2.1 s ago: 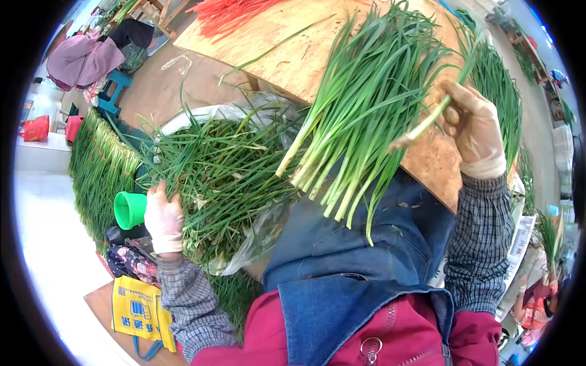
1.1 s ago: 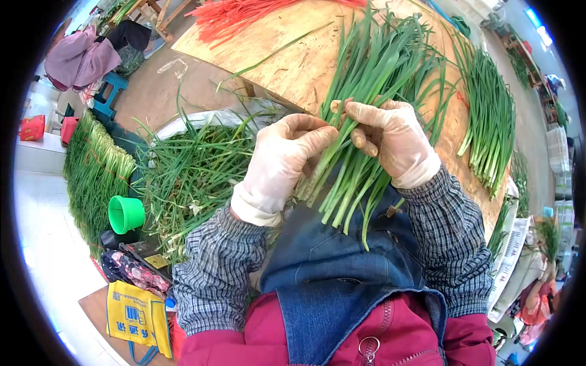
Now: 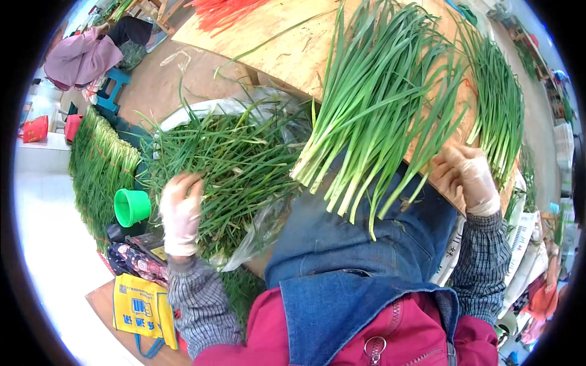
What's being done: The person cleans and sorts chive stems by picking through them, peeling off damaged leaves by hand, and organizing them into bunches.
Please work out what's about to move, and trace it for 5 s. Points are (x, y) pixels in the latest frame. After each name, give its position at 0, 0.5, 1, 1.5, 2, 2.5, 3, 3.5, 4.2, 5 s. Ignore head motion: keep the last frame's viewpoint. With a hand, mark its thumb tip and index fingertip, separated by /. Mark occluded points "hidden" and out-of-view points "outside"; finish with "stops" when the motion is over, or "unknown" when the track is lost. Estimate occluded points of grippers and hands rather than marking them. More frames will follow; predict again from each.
small bunch of chive stems: (328, 119) (315, 103) (335, 106) (338, 90) (355, 106) (365, 116) (440, 132) (427, 160) hidden hidden
pale-based chive stem: hidden hidden hidden hidden hidden hidden hidden hidden (322, 123) (342, 106)
left hand: (196, 187)/(195, 178) (303, 110)/(302, 106) (316, 108)/(319, 111) (320, 126)/(318, 114) (341, 139)/(336, 139) (353, 143)/(346, 145) (198, 153)/(210, 160) (315, 171)/(306, 164) (293, 152)/(286, 138) (317, 131)/(322, 133)
right hand: (446, 144)/(439, 158) (386, 115)/(378, 127) (333, 94)/(332, 101) (346, 92)/(341, 103) (361, 105)/(348, 101) (373, 106)/(366, 104) (438, 125)/(425, 121) (435, 131)/(428, 127) (385, 126)/(385, 113) (351, 104)/(342, 107)

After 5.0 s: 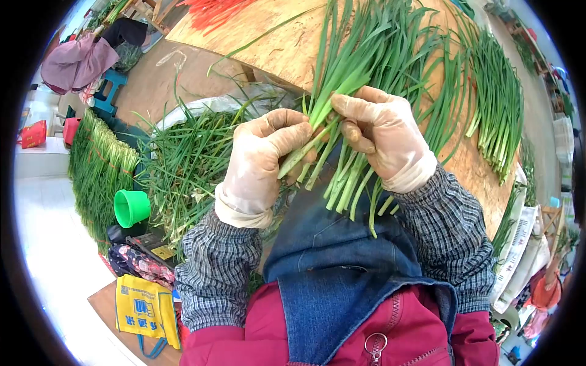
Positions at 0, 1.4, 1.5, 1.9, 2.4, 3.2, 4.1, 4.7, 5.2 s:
pale-based chive stem: (331, 99) (436, 139) (429, 144) (443, 124) hidden hidden hidden hidden hidden
small bunch of chive stems: hidden hidden (317, 125) (293, 91) (288, 100) (288, 100) (318, 98) (335, 100) (336, 100)
leafy chive stems: hidden hidden hidden (282, 75) (274, 59) stops
left hand: (306, 126)/(312, 127) (218, 191)/(215, 176) (273, 169)/(269, 149) (245, 106)/(242, 99) (313, 167)/(311, 155) (337, 176)/(337, 171) (280, 135)/(279, 123) (313, 116)/(313, 119) (324, 143)/(314, 130)
right hand: (341, 96)/(332, 100) (431, 148)/(416, 145) (423, 155)/(413, 159) (375, 124)/(372, 109) (394, 157)/(396, 144) (380, 143)/(375, 127) (314, 104)/(312, 110) (332, 111)/(332, 115) (324, 103)/(337, 112)

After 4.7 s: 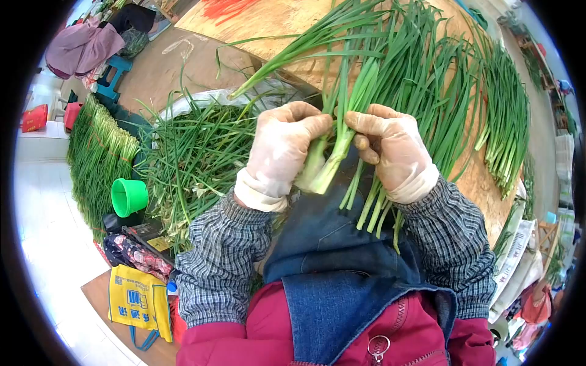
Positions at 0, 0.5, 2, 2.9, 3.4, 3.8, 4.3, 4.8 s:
small bunch of chive stems: (355, 105) (357, 105) (361, 105) (371, 102) (370, 100) (390, 102) (437, 115) (414, 136)
thin chive stem: hidden hidden hidden hidden hidden hidden (327, 121) (325, 108)
left hand: (331, 119)/(330, 122) (340, 149)/(331, 135) (336, 112)/(341, 118) (186, 192)/(172, 185) (360, 153)/(354, 137) (359, 156)/(357, 153) (151, 213)/(151, 208) (317, 140)/(309, 134)
right hand: (351, 116)/(350, 120) (345, 108)/(356, 118) (371, 105)/(365, 113) (367, 111)/(358, 118) (358, 109)/(352, 110) (360, 114)/(354, 110) (428, 120)/(408, 119) (431, 140)/(421, 136)

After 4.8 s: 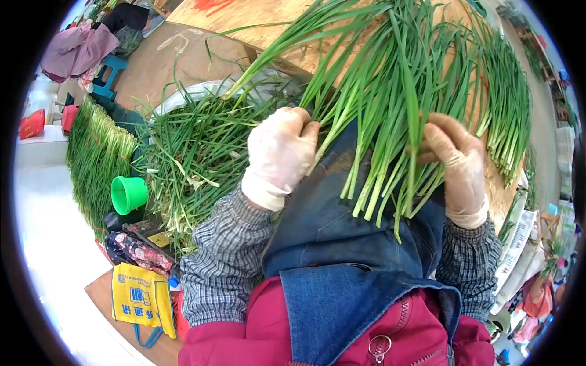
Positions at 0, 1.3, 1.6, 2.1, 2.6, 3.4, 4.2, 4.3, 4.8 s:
leafy chive stems: (278, 46) (278, 46) (278, 46) (278, 46) (278, 46) (278, 46) (278, 46) (278, 46) (343, 59)
thin chive stem: (319, 91) (287, 72) stops
single chive stem: hidden (336, 108) (342, 95) (349, 96) (450, 121) hidden hidden hidden hidden
thick chive stem: hidden (350, 111) (350, 111) (350, 111) (350, 111) (377, 119) (415, 117) (401, 122) hidden
left hand: (312, 125)/(303, 120) (249, 171)/(243, 165) (323, 121)/(323, 123) (334, 118)/(337, 130) (199, 166)/(210, 173) (361, 172)/(354, 161) (212, 165)/(215, 175) (229, 135)/(219, 127) (303, 128)/(301, 104)
right hand: (431, 123)/(421, 119) (406, 79)/(390, 84) (403, 85)/(387, 90) (351, 98)/(346, 101) (458, 86)/(432, 66) (374, 126)/(367, 130) (425, 127)/(416, 128) (428, 126)/(419, 125) (359, 81)/(350, 101)

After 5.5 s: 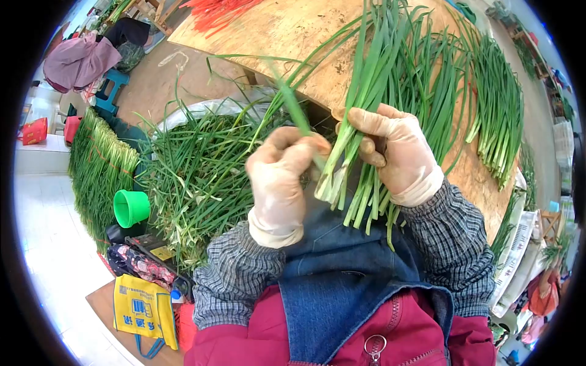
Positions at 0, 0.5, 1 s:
left hand: (309, 140)/(316, 138) (339, 156)/(337, 142) (199, 207)/(201, 205)
right hand: (353, 111)/(349, 117) (339, 113)/(344, 116) (359, 107)/(344, 104)

